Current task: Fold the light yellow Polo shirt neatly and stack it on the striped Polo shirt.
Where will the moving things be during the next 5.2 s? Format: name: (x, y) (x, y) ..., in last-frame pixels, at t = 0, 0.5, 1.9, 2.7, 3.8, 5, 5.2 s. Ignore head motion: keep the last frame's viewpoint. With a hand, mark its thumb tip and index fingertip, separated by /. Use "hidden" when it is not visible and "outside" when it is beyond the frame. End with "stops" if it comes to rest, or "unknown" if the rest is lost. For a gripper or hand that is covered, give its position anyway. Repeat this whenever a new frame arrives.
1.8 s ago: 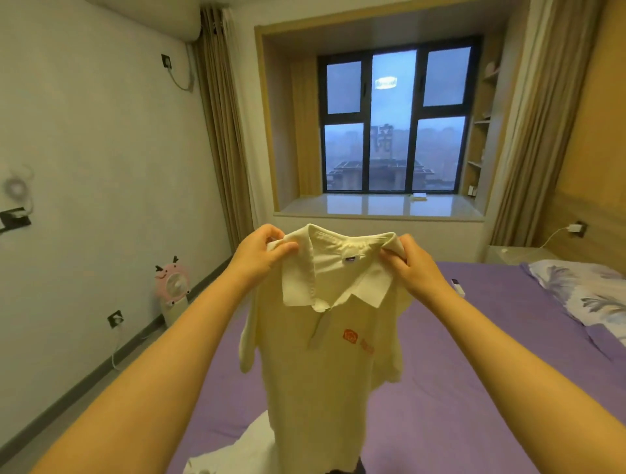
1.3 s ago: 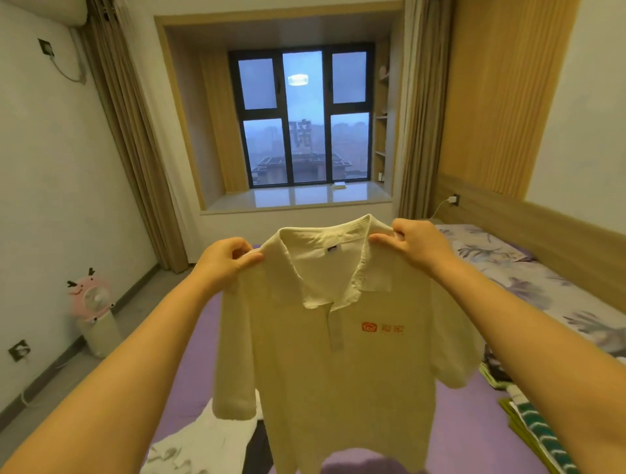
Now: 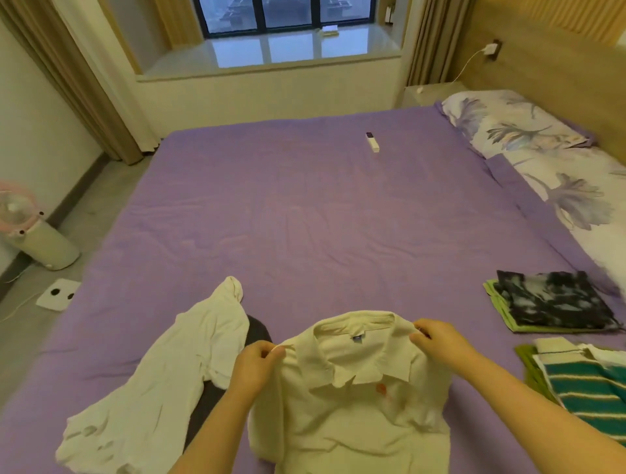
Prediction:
light yellow polo shirt: (360, 430) (345, 375) (366, 353) (357, 361) (338, 349) (356, 374) (355, 381)
left hand: (281, 346)/(281, 351) (289, 303)/(294, 305) (407, 302)/(395, 281) (334, 345)/(333, 327) (250, 311)/(232, 309) (271, 417)/(272, 434) (278, 456)/outside
right hand: (412, 334)/(423, 343) (386, 299)/(385, 305) (433, 282)/(443, 287) (362, 313)/(359, 297) (272, 307)/(270, 299) (315, 428)/(307, 395) (328, 446)/(322, 411)

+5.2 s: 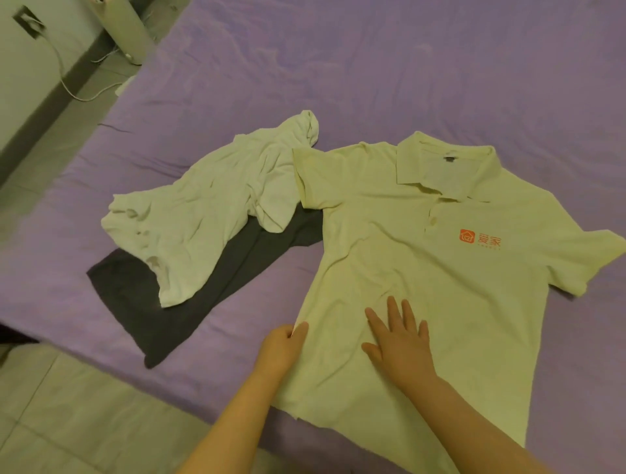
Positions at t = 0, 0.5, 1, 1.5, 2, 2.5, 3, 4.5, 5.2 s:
light yellow polo shirt: (425, 293) (420, 307) (416, 320) (413, 325) (419, 327) (433, 336) (439, 343) (447, 277) (447, 265)
left hand: (306, 324)/(291, 341) (270, 352)/(267, 374) (283, 376)/(277, 388) (255, 395)/(248, 403) (395, 429)/(403, 417) (411, 455)/(409, 442) (402, 464)/(398, 446) (547, 243)/(539, 231) (546, 200)/(546, 217)
right hand: (362, 340)/(368, 304) (382, 381)/(382, 378) (399, 402)/(400, 406) (424, 458)/(424, 423) outside/(523, 467) outside outside (615, 241)/(620, 246) (562, 227)/(552, 211)

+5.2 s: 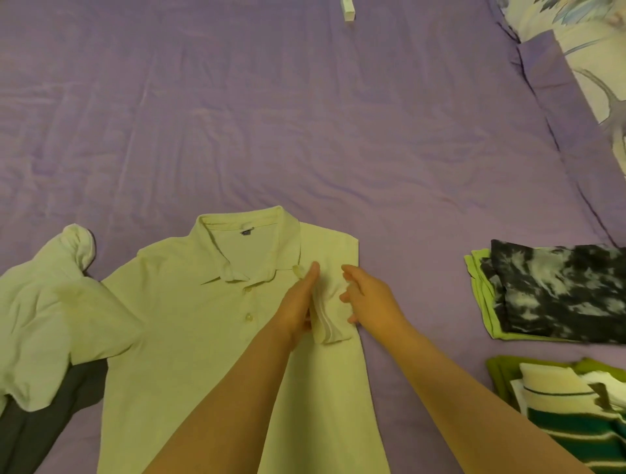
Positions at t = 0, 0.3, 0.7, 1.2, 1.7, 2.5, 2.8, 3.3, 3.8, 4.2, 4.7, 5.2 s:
light yellow polo shirt: (235, 381) (232, 382) (243, 386) (204, 392) (204, 384) (227, 404) (230, 431) (239, 453) (234, 457) (226, 436) (221, 363) (233, 324)
left hand: (319, 264)/(331, 276) (297, 299)/(291, 275) (208, 319)/(209, 306) (70, 338)/(54, 346) (125, 316)/(124, 284) (156, 345)/(162, 317) outside/(194, 446) outside outside outside (115, 317)/(131, 316) (125, 248)/(127, 254)
right hand: (348, 281)/(342, 261) (310, 312)/(318, 275) (274, 309)/(275, 269) (126, 336)/(128, 302) (158, 304)/(174, 285) (189, 357)/(200, 328) outside/(223, 455) outside outside (309, 472)/outside (285, 301)/(302, 317) (289, 232)/(311, 233)

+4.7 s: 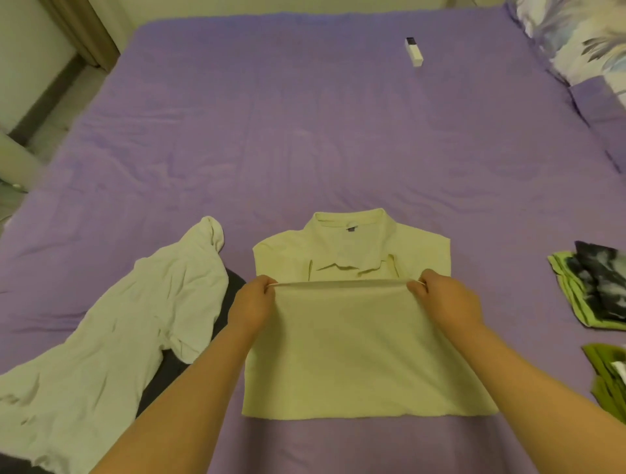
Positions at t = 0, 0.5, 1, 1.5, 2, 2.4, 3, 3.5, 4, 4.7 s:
light yellow polo shirt: (357, 327) (357, 299) (357, 290) (350, 296) (348, 296) (326, 278) (302, 282) (303, 285) (303, 291) (366, 469)
left hand: (267, 285)/(276, 287) (267, 233)/(267, 238) (322, 246)/(327, 230) (383, 245)/(369, 222) (419, 262)/(408, 246) (335, 212)/(353, 220) (258, 235)/(262, 234) (270, 320)/(252, 297) (276, 343)/(270, 352) outside
right hand: (414, 276)/(427, 291) (404, 225)/(419, 228) (408, 229)/(413, 227) (433, 230)/(445, 213) (432, 276)/(439, 269) (329, 261)/(342, 215) (250, 298)/(261, 258) (327, 329)/(325, 320) (349, 340)/(355, 353) outside

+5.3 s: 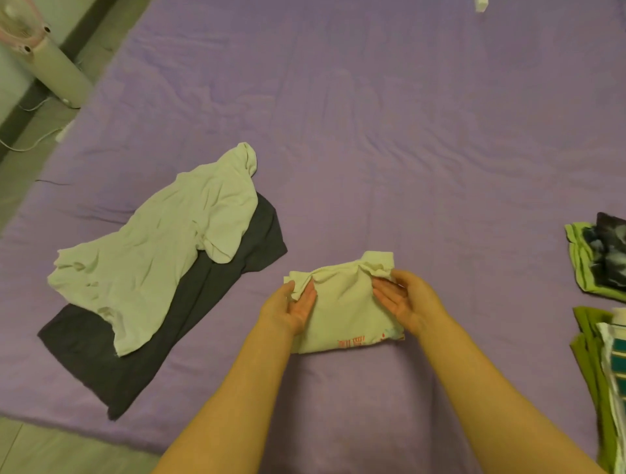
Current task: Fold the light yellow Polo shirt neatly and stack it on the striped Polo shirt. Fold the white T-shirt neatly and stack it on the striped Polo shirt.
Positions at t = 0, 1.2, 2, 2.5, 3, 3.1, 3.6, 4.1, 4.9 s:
light yellow polo shirt: (344, 308) (372, 292) outside outside outside outside outside hidden hidden
left hand: (299, 282)/(304, 282) (327, 283)/(320, 292) outside outside outside/(597, 358) (605, 372)/(580, 361) (425, 393)/(413, 383) (137, 411)/(154, 395) (139, 231)/(148, 235)
right hand: (386, 272)/(380, 271) (397, 288)/(397, 292) outside outside outside outside (476, 383)/(464, 360) (214, 389)/(226, 358) (220, 222)/(229, 224)

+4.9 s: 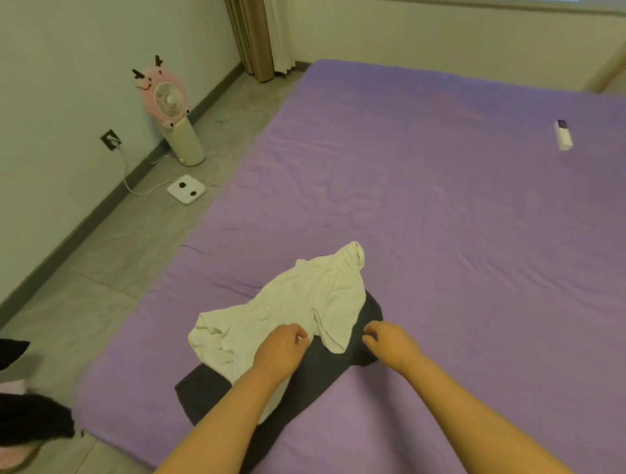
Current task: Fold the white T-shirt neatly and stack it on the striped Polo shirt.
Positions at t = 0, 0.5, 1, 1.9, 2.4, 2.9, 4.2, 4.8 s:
white T-shirt: (284, 313) (287, 299) (292, 287) (341, 263) outside outside hidden hidden
left hand: (306, 333)/(305, 332) (334, 275)/(332, 270) (335, 260)/(337, 262) (270, 91)/(279, 106) (247, 4)/(281, 20) unknown
right hand: (364, 333)/(364, 331) (355, 281)/(359, 279) (352, 263)/(349, 262) (375, 157)/(374, 174) unknown

